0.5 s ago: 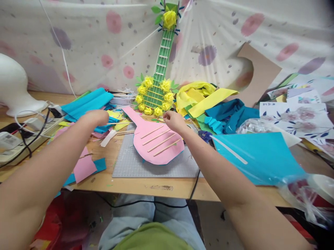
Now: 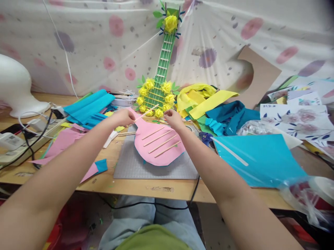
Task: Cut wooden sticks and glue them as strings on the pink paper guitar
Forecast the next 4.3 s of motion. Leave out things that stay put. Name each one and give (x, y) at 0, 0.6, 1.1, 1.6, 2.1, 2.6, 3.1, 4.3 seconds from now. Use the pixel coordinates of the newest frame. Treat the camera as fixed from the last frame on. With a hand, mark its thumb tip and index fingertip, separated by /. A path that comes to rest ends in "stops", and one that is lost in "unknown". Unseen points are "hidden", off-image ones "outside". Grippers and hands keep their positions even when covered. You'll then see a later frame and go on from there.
single wooden stick: (145, 113) (154, 126) (154, 127) (153, 127) stops
left hand: (133, 123)/(132, 123) (144, 132)/(143, 131) (144, 133)/(144, 132) (145, 134)/(144, 132) (145, 135)/(144, 133) (145, 135)/(143, 133) (145, 134)/(143, 132) (143, 130)/(143, 130)
right hand: (165, 117)/(164, 115) (171, 122)/(169, 121) (170, 122)/(167, 122) (170, 123)/(167, 122) (171, 121)/(168, 120) (172, 120)/(171, 119) unknown

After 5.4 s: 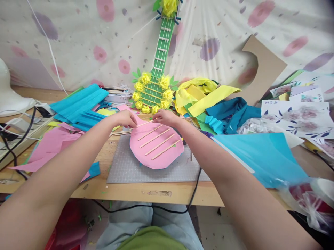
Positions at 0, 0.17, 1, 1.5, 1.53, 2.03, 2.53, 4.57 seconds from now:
white-handled scissors: hidden hidden (180, 129) (177, 122) (177, 122) (159, 107) (140, 125) (142, 130)
single wooden stick: (145, 123) (145, 124) (141, 111) (138, 113) (138, 113) (132, 109) (136, 107) (135, 110)
left hand: (138, 128)/(137, 127) (143, 128)/(142, 130) (139, 122)/(138, 124) (135, 123)/(136, 125) (135, 124)/(135, 125) (133, 119)/(133, 122) (134, 120)/(134, 125) (132, 128)/(131, 133)
right hand: (154, 121)/(153, 120) (151, 123)/(151, 123) (181, 122)/(180, 117) (180, 127)/(181, 123) (180, 126)/(181, 123) (156, 113)/(164, 113) (135, 131)/(145, 123) (144, 134)/(148, 133)

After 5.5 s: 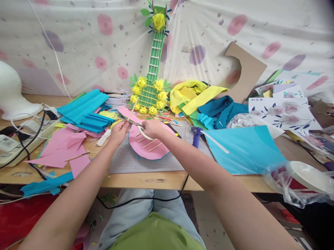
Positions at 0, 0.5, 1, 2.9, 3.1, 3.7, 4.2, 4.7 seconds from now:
white-handled scissors: (138, 126) (141, 125) (140, 125) (155, 114) (168, 118) (177, 123) stops
single wooden stick: (134, 110) (135, 110) (135, 110) (126, 104) (134, 112) (139, 117) (139, 121) (141, 120)
right hand: (140, 129)/(144, 129) (142, 128)/(147, 128) (143, 128)/(146, 128) (152, 119)/(157, 117) (167, 119)/(172, 118) (140, 115)/(143, 118) (139, 116)/(143, 123) (140, 114)/(138, 123)

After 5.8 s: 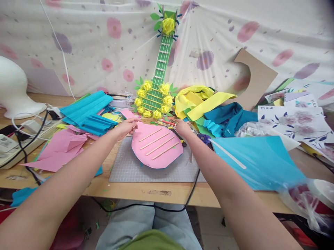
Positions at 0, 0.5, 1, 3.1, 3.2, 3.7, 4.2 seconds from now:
white-handled scissors: (176, 124) (181, 125) (182, 125) (176, 117) (167, 111) (150, 127) (150, 128)
single wooden stick: (137, 124) (141, 128) (145, 131) (133, 129) (134, 125) (137, 122) (137, 122)
left hand: (139, 124)/(142, 122) (149, 127)/(151, 124) (152, 129)/(152, 127) (137, 126)/(137, 128) (137, 124)/(138, 126) (139, 124)/(139, 125) (139, 124)/(139, 128)

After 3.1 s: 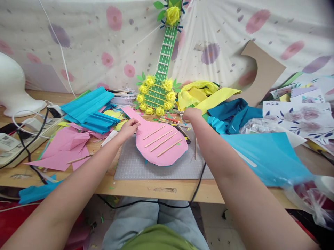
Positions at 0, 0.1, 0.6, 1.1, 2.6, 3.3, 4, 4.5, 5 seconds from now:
white-handled scissors: (180, 114) (171, 108) (154, 124) (155, 125) (156, 123) (153, 124) (180, 120) (184, 125) (191, 128)
single wooden stick: (136, 126) (137, 123) (140, 119) (141, 120) (141, 119) (141, 118) (136, 115) (135, 123) hidden
left hand: (140, 124)/(140, 126) (141, 122)/(141, 124) (142, 121)/(142, 122) (143, 121)/(142, 125) (143, 117)/(146, 122) (145, 120)/(146, 124) (137, 118)/(139, 119) (138, 126)/(139, 124) (139, 128)/(135, 130)
right hand: (181, 118)/(185, 115) (173, 115)/(179, 112) (152, 131)/(157, 126) (152, 133)/(158, 128) (153, 128)/(161, 128) (152, 131)/(157, 127) (178, 119)/(183, 120) (187, 126)/(188, 120) (172, 124)/(174, 126)

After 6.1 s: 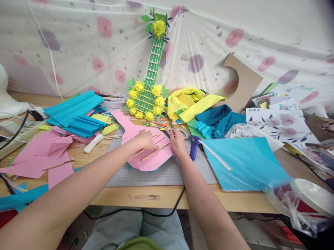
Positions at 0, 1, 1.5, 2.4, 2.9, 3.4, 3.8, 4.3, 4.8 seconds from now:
pink paper guitar: (146, 147) (147, 147) (141, 145) (130, 90) (130, 100) stops
bunch of wooden sticks: (152, 147) (148, 128) (129, 125) (97, 120) (123, 126) (138, 139) stops
yellow crepe paper sheet: (184, 101) (184, 101) (184, 101) (184, 101) (184, 101) (181, 102) (179, 102) (171, 107) (164, 105)
left hand: (160, 149)/(150, 135) (145, 131)/(145, 130) unknown
right hand: (172, 132)/(168, 132) (167, 136)/(166, 136) (163, 135)/(163, 135) (155, 108)/(155, 106) (150, 113)/(154, 112) unknown

